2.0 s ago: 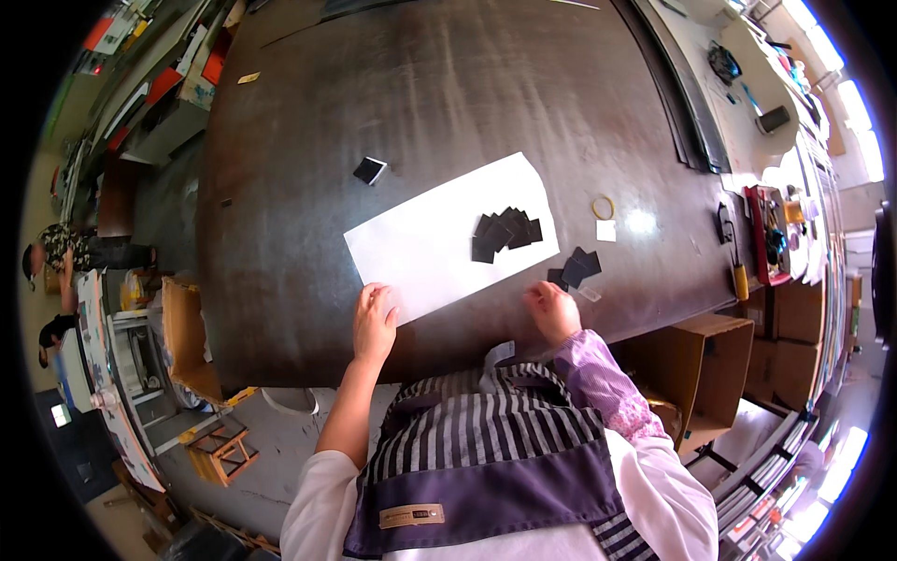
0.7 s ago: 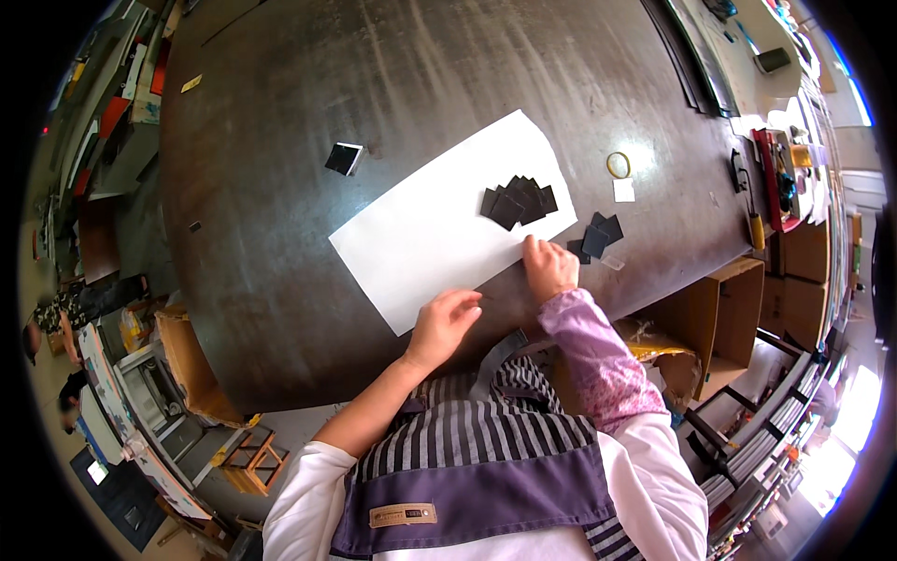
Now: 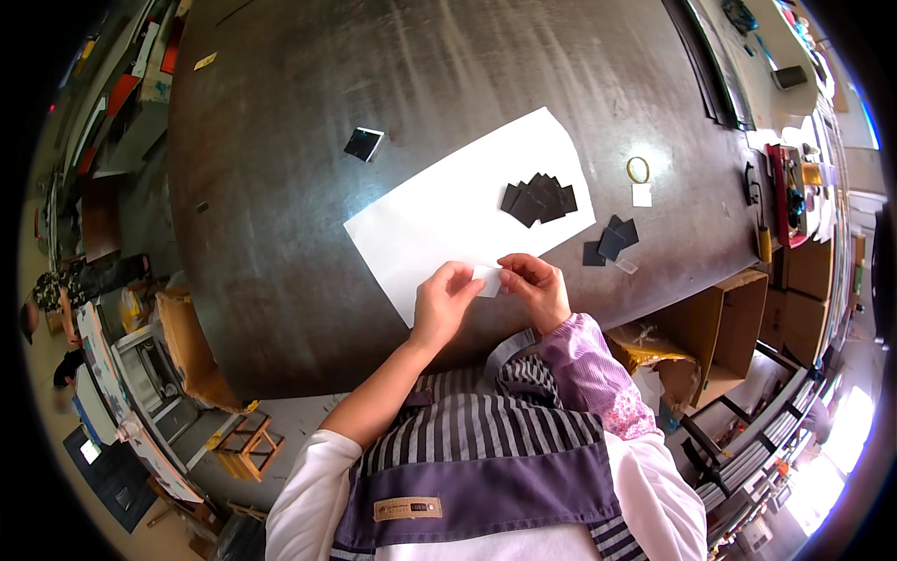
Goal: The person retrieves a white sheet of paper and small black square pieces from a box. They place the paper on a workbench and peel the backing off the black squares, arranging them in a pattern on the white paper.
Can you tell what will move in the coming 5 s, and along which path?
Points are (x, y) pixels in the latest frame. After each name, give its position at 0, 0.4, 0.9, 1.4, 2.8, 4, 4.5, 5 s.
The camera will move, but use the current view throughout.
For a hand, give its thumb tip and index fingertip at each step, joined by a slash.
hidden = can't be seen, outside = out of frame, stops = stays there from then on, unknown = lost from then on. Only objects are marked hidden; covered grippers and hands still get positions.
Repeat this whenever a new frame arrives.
black square with white backing: (486, 280) (501, 254) (503, 257) (499, 259) stops
left hand: (476, 282)/(468, 276) (503, 557)/outside (524, 531)/(578, 527) (483, 284)/(497, 270) stops
right hand: (512, 265)/(501, 265) (513, 258)/(513, 244) (515, 258)/(519, 244) (513, 256)/(516, 248) (513, 272)/(514, 261) (509, 257)/(515, 256) (510, 272)/(510, 264) (504, 275)/(502, 265)

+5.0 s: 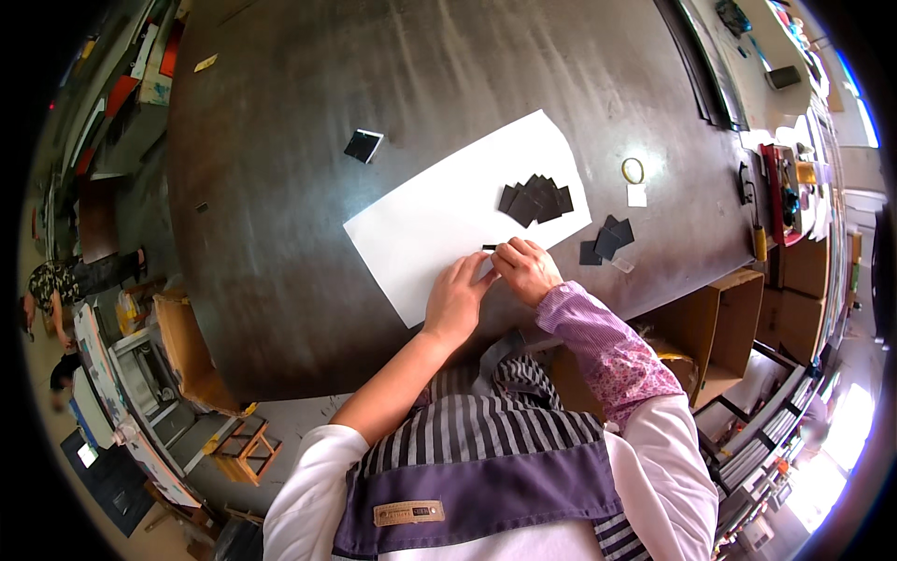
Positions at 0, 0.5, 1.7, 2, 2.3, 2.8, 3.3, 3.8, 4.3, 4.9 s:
black square with white backing: (492, 254) (495, 255) (402, 231) stops
black square with white backing: hidden hidden (531, 217) (509, 259) (517, 272) (514, 281) (505, 287) (450, 268) (479, 280) (489, 259)
thin black square piece: hidden hidden (531, 217) (512, 260) (518, 275) (514, 284) (514, 288) (586, 251) (606, 246) (606, 246)
left hand: (482, 287)/(496, 268) (482, 278)/(496, 261) (455, 281)/(465, 268) (502, 286)/(509, 258) (510, 298)/(516, 274) (504, 306)/(512, 282) (501, 304)/(500, 283) (443, 275)/(442, 265) (468, 286)/(468, 274) (478, 294)/(490, 272)
right hand: (502, 275)/(499, 265) (511, 290)/(503, 272) (534, 225)/(543, 215) (514, 273)/(520, 261) (515, 291)/(517, 276) (514, 306)/(515, 287) (515, 299)/(510, 290) (594, 258)/(597, 251) (506, 283)/(508, 261) (497, 257)/(502, 240)

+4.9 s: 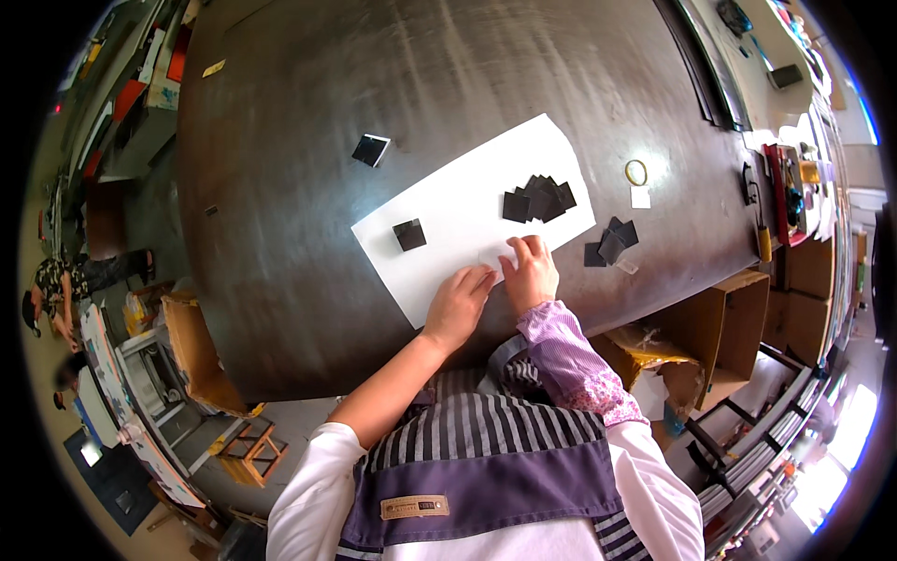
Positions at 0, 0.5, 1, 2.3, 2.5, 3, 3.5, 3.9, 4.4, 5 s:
right hand: (503, 259)/(508, 243) (509, 256)/(510, 253) (511, 270)/(510, 261) (512, 274)/(511, 259) (510, 272)/(508, 259) (511, 276)/(508, 260) (511, 272)/(509, 257) (508, 270)/(508, 265) (510, 253)/(514, 254) (514, 267)/(514, 258)

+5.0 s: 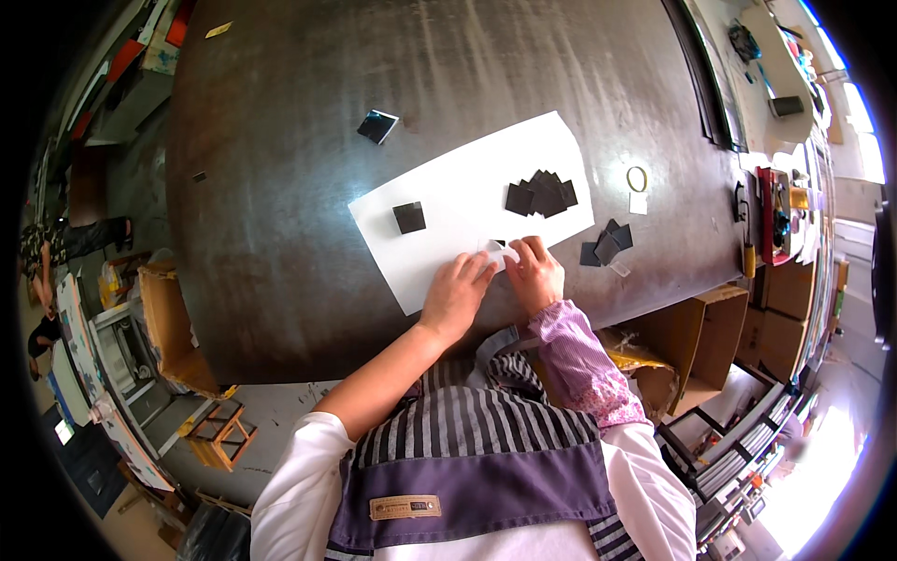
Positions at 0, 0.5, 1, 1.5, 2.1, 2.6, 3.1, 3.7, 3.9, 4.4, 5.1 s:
black square with white backing: (495, 251) (492, 251) (480, 234) (421, 193) stops
black square with white backing: hidden (519, 200) (519, 200) (516, 200) (486, 259) (492, 253) (490, 258) stops
left hand: (481, 290)/(494, 264) (478, 286)/(490, 258) (470, 237)/(474, 229) (405, 214)/(413, 187) (489, 264)/(488, 261) (476, 278)/(485, 255) (481, 288)/(490, 269) (489, 281)/(489, 264) (488, 281)/(487, 266) (480, 291)/(490, 266) (480, 289)/(490, 267)
right hand: (509, 260)/(510, 251) (505, 267)/(509, 255) (513, 262)/(514, 242) (519, 209)/(545, 208) (495, 275)/(497, 252) (495, 254)/(497, 244) (499, 255)/(500, 247) (505, 275)/(501, 259) (503, 276)/(501, 262) (503, 253)/(506, 253) (497, 271)/(498, 263)

